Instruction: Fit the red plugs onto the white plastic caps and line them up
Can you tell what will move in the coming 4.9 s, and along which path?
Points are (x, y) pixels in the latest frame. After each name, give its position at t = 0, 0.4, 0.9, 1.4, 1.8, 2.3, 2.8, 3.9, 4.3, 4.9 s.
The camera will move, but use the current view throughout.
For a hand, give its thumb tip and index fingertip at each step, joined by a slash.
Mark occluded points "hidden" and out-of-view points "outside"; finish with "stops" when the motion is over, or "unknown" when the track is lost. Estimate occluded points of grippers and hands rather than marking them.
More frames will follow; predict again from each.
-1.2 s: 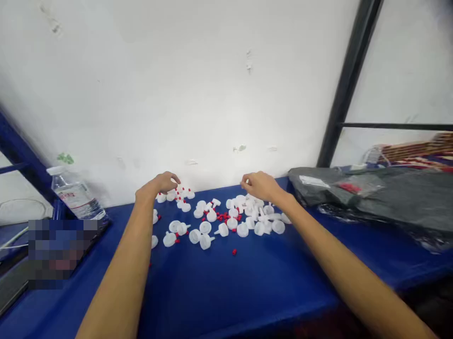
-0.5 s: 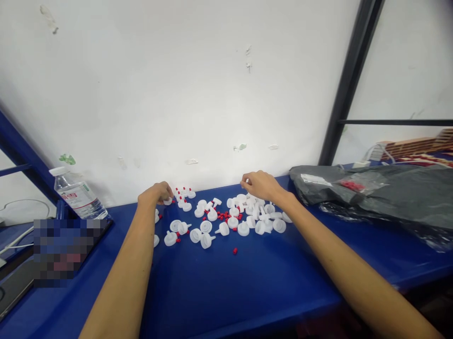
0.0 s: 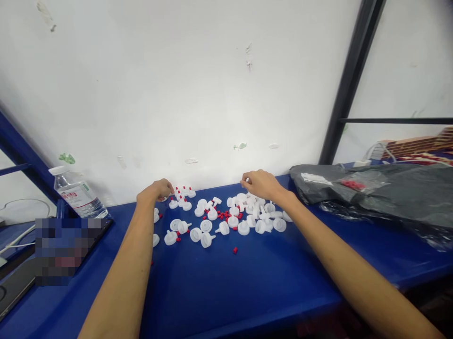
left hand: (170, 196)/(173, 194) (184, 181)/(182, 187) (201, 186)/(190, 189) (203, 187)/(194, 194) (200, 195)/(192, 195) (193, 195)/(193, 197) (192, 198)/(189, 205) (187, 193)/(177, 200) (209, 166)/(212, 178) (223, 174)/(225, 182)
right hand: (244, 182)/(244, 186) (243, 182)/(244, 185) (242, 182)/(243, 184) (241, 182)/(241, 186) (227, 180)/(227, 183) (196, 196)/(193, 194) (207, 198)/(205, 197) (198, 184)/(202, 188) (208, 166)/(209, 176) (225, 174)/(226, 178)

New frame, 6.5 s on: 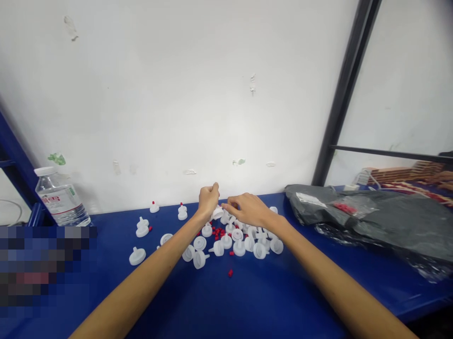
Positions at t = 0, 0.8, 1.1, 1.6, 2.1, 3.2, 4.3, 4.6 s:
white plastic spout cap: (154, 208) (154, 208) (154, 208) (154, 208) (156, 208) (212, 198) hidden hidden
left hand: (217, 183)/(218, 196) (223, 189)/(226, 200) (226, 200)/(229, 209) (215, 192)/(221, 199) (157, 204)/(157, 200) (219, 194)/(219, 196) (225, 209)/(226, 213) (201, 185)/(201, 190)
right hand: (223, 205)/(233, 215) (225, 212)/(229, 219) (226, 214)/(236, 220) (229, 201)/(239, 213) (227, 200)/(237, 214) (219, 205)/(221, 187) (234, 214)/(237, 210) (257, 183)/(256, 192)

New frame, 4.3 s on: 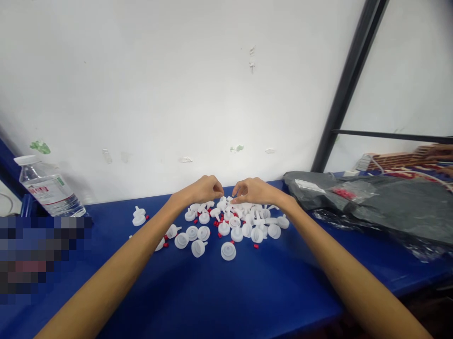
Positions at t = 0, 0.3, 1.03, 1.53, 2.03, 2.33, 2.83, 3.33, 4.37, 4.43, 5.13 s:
white plastic spout cap: (228, 250) (228, 250) (228, 250) (228, 250) (228, 250) (228, 250) (228, 250) (223, 264) (221, 273) (221, 272) (218, 280)
small red plug: (131, 272) (131, 272) (131, 272) (131, 272) (131, 272) (131, 272) hidden hidden (196, 280) (196, 279) (198, 285)
left hand: (222, 196)/(223, 200) (196, 173)/(197, 178) (123, 191)/(143, 199) (137, 192)/(145, 196) (128, 189)/(139, 194) (117, 190)/(137, 194) (171, 240)/(182, 238) (132, 274)/(143, 270) (196, 281)/(199, 283) (197, 281)/(199, 284) (198, 289)/(202, 288)
right hand: (232, 202)/(235, 197) (254, 170)/(254, 179) (277, 164)/(256, 164) (275, 168)/(256, 169) (275, 168)/(256, 170) (268, 166)/(256, 172) (212, 262)/(211, 244) (222, 270)/(218, 260) (226, 285)/(216, 266) (226, 287)/(215, 265) (224, 293)/(207, 269)

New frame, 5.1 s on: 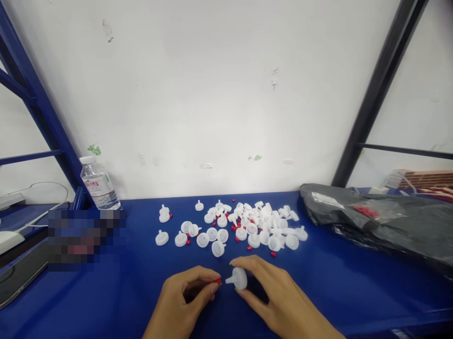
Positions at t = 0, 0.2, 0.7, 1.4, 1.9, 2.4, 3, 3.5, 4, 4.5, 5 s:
white plastic spout cap: (239, 279) (237, 284) (239, 288) (239, 294) (240, 297) (235, 282) (157, 198) hidden hidden hidden (164, 205)
small red plug: (219, 282) (221, 285) (225, 290) (224, 289) (224, 293) (220, 278) hidden hidden hidden hidden (163, 199)
white plastic spout cap: (164, 211) (164, 211) (164, 211) (164, 211) (164, 211) (164, 211) (164, 211) (164, 211) (162, 211) (182, 198) (248, 269)
left hand: (221, 283)/(223, 283) (222, 285)/(226, 287) (224, 292)/(230, 292) (227, 290)/(232, 289) (225, 290)/(232, 310) (230, 280)/(232, 280) (155, 195)/(155, 196) (166, 203)/(163, 204) (167, 204)/(163, 209) (182, 192)/(181, 196) (212, 227)/(213, 225)
right hand: (244, 292)/(230, 266) (243, 295)/(227, 271) (244, 297)/(226, 272) (245, 305)/(235, 291) (242, 316)/(235, 285) (238, 316)/(238, 268) (250, 280)/(243, 259) (249, 281)/(242, 257) (250, 281)/(242, 255) (255, 269)/(247, 253) (245, 274)/(240, 254)

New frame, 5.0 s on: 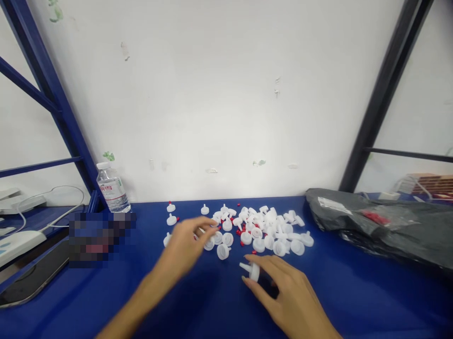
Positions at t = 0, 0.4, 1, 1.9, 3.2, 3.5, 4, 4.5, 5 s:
white plastic spout cap: (253, 271) (253, 272) (254, 272) (252, 271) (254, 274) (255, 276) (259, 275) (188, 195) (183, 206)
small red plug: (178, 219) hidden hidden (217, 268) (241, 272) (244, 275) (248, 272) hidden hidden
left hand: (218, 230)/(219, 229) (182, 214)/(181, 212) (208, 220)/(207, 223) (218, 270)/(224, 264) (242, 273)/(248, 274) (242, 274)/(251, 275) (247, 271)/(252, 270) (190, 187)/(192, 187) (180, 204)/(182, 202)
right hand: (250, 277)/(245, 258) (250, 281)/(244, 258) (250, 279)/(244, 259) (251, 281)/(247, 261) (251, 284)/(249, 270) (252, 285)/(249, 268) (251, 286)/(250, 268) (262, 272)/(255, 253) (263, 272)/(254, 256)

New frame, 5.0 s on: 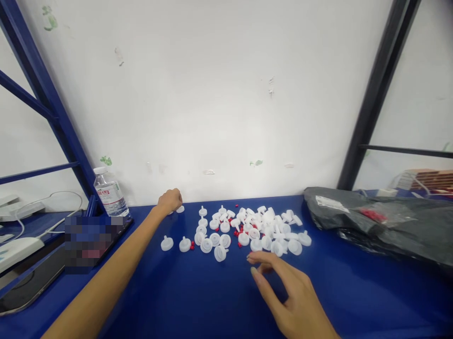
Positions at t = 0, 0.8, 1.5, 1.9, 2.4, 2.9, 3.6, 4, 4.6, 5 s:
white plastic spout cap: (167, 244) (166, 244) (247, 273) (246, 273) (247, 271) (245, 269) (246, 270) (246, 273) (248, 277) (249, 273)
small red plug: (193, 247) (193, 247) (192, 246) (192, 245) (207, 253) (223, 258) (230, 265) (233, 269) (236, 274) (239, 271)
left hand: (178, 206)/(180, 204) (162, 240)/(164, 241) (210, 254)/(210, 245) (190, 249)/(194, 250) (208, 255)/(206, 255) (225, 258)/(227, 259) (230, 265)/(233, 265) (235, 270)/(238, 268) (231, 270)/(242, 275) (236, 271)/(245, 271)
right hand: (258, 274)/(249, 257) (257, 274)/(247, 265) (249, 285)/(241, 261) (249, 285)/(242, 257) (252, 282)/(244, 261) (249, 279)/(245, 258) (250, 282)/(244, 260) (249, 286)/(243, 263) (251, 288)/(242, 266) (251, 288)/(243, 262)

